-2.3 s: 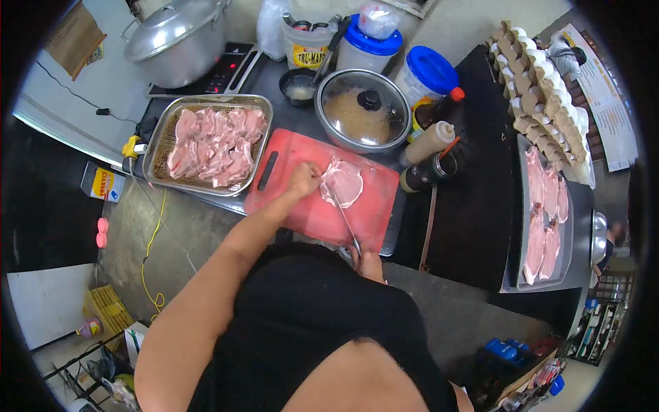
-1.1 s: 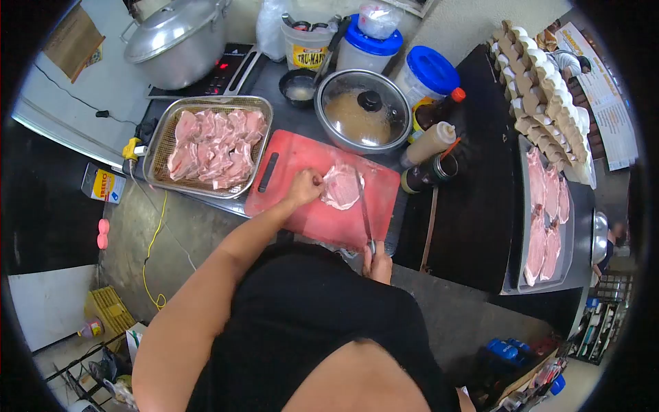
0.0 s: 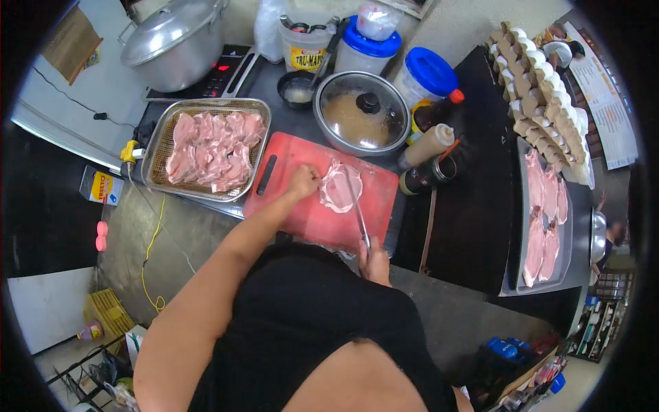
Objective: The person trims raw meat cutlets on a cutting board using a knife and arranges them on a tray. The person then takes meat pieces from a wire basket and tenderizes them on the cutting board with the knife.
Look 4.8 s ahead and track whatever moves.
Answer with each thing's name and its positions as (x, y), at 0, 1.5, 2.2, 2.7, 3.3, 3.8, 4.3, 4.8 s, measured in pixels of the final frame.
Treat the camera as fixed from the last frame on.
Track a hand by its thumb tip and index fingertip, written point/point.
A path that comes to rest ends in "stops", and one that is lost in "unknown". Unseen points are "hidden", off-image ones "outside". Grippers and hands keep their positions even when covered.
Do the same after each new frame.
steel kitchen knife: (358, 212) (357, 217) (357, 215) (367, 215) (373, 207) (368, 209) (370, 216) (380, 212)
left hand: (317, 180)/(316, 179) (320, 181)/(320, 180) (329, 205)/(333, 195) (334, 207)/(339, 198) (337, 207)/(343, 193) stops
right hand: (360, 243)/(367, 240) (361, 243)/(367, 241) (360, 245)/(367, 244) (366, 240)/(372, 239) (372, 233)/(378, 231) (373, 235)/(379, 236) (373, 238)/(380, 239) (379, 239)/(385, 239)

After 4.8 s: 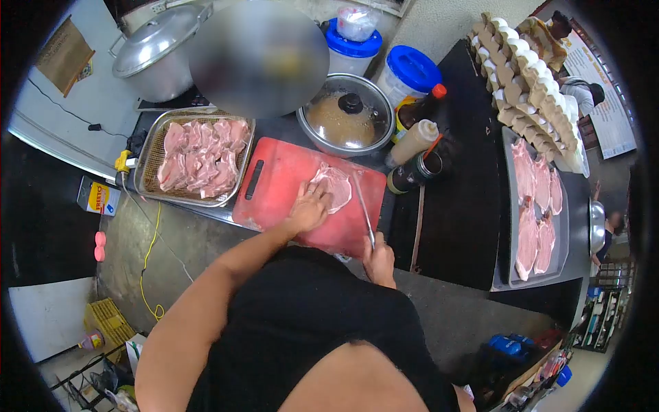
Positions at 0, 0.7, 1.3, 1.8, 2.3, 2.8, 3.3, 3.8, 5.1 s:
steel kitchen knife: (366, 211) (375, 210) (354, 220) (354, 219) (347, 217) (340, 228) (339, 217) (341, 224) (385, 226)
raw pork cutlet: (332, 187) (330, 187) (329, 189) (328, 189) (329, 189) (329, 189) (329, 190) (331, 190) (313, 182)
left hand: (324, 209)/(329, 195) (326, 218)/(338, 203) (321, 224)/(331, 208) (319, 224)/(326, 210) (317, 225)/(324, 212) (311, 224)/(320, 213) (297, 207)/(305, 200) (311, 189)/(308, 176) (309, 178)/(306, 169)
right hand: (366, 238)/(373, 239) (370, 244)/(378, 243) (359, 250)/(367, 247) (355, 246)/(362, 245) (353, 248)/(359, 246) (347, 253)/(355, 251) (348, 252)/(355, 251) (348, 250)/(355, 247) (374, 245)/(379, 243)

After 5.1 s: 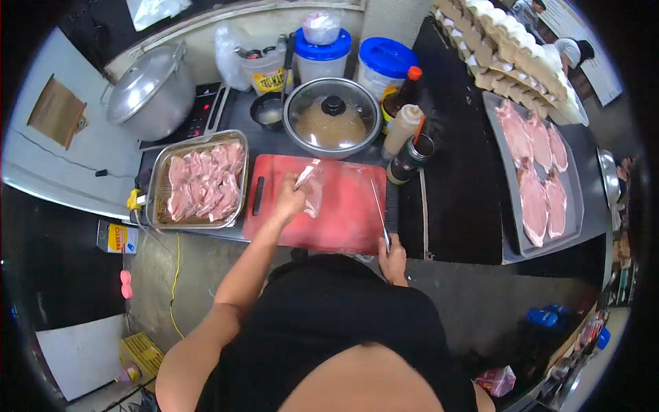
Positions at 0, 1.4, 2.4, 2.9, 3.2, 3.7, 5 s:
steel kitchen knife: (381, 217) (354, 227) (335, 229) (349, 212) (333, 203) (333, 203) (363, 209)
raw pork cutlet: (311, 188) (327, 202) stops
left hand: (306, 185)/(302, 177) (311, 201)/(311, 188) (307, 206)/(306, 198) (302, 203)/(307, 199) (306, 202)/(307, 198) (310, 203)/(309, 200) (337, 206)/(345, 193)
right hand: (382, 239)/(387, 236) (371, 257)/(376, 251) (360, 257)/(365, 250) (362, 248)/(369, 241) (372, 222)/(381, 208) outside (366, 239)/(375, 233)

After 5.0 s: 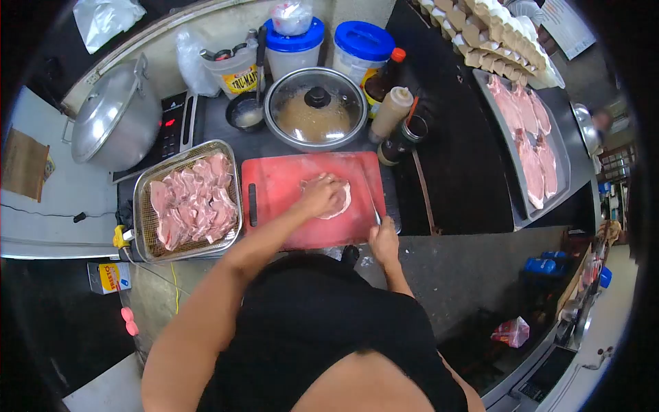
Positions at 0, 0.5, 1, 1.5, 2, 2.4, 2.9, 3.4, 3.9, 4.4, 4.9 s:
steel kitchen knife: (372, 200) (360, 217) (349, 219) (352, 229) (349, 223) (341, 228) (339, 225) (337, 226) (356, 223) (369, 217) (375, 191)
left hand: (338, 200)/(343, 185) (329, 224)/(335, 213) (326, 227)/(333, 217) (312, 210)/(312, 196) (301, 182)/(304, 182) (302, 182)/(303, 183) (302, 186)/(304, 184) (303, 185)/(305, 183) (303, 185)/(305, 183) (309, 184)/(302, 178) (336, 187)/(328, 177)
right hand: (373, 227)/(380, 219) (365, 253)/(371, 244) (360, 255)/(366, 246) (355, 260)/(362, 251) (354, 260)/(359, 251) (353, 263)/(358, 258) (354, 265)/(358, 261) (355, 258)/(359, 252) (359, 250)/(364, 242) (370, 247)/(376, 240) (352, 222)/(360, 200)

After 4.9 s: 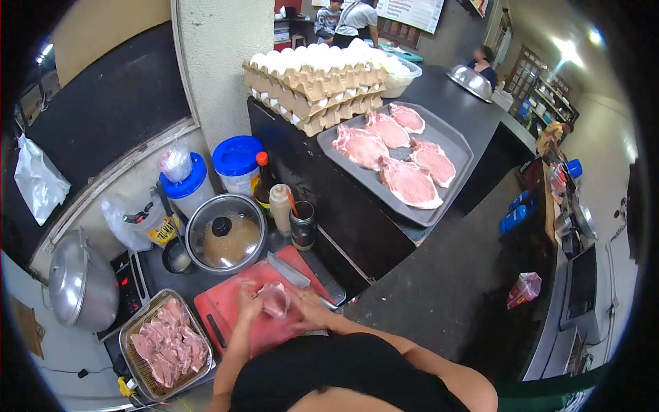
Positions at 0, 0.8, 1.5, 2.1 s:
steel kitchen knife: (299, 279) (290, 277) (299, 300) (292, 304)
left hand: (268, 290)/(259, 286) (250, 305)/(246, 303) (244, 298)/(243, 302) (247, 293)/(244, 292)
right hand: (294, 312)/(290, 292) (304, 294)/(302, 276) (316, 323)/(316, 316) (311, 327)/(313, 318)

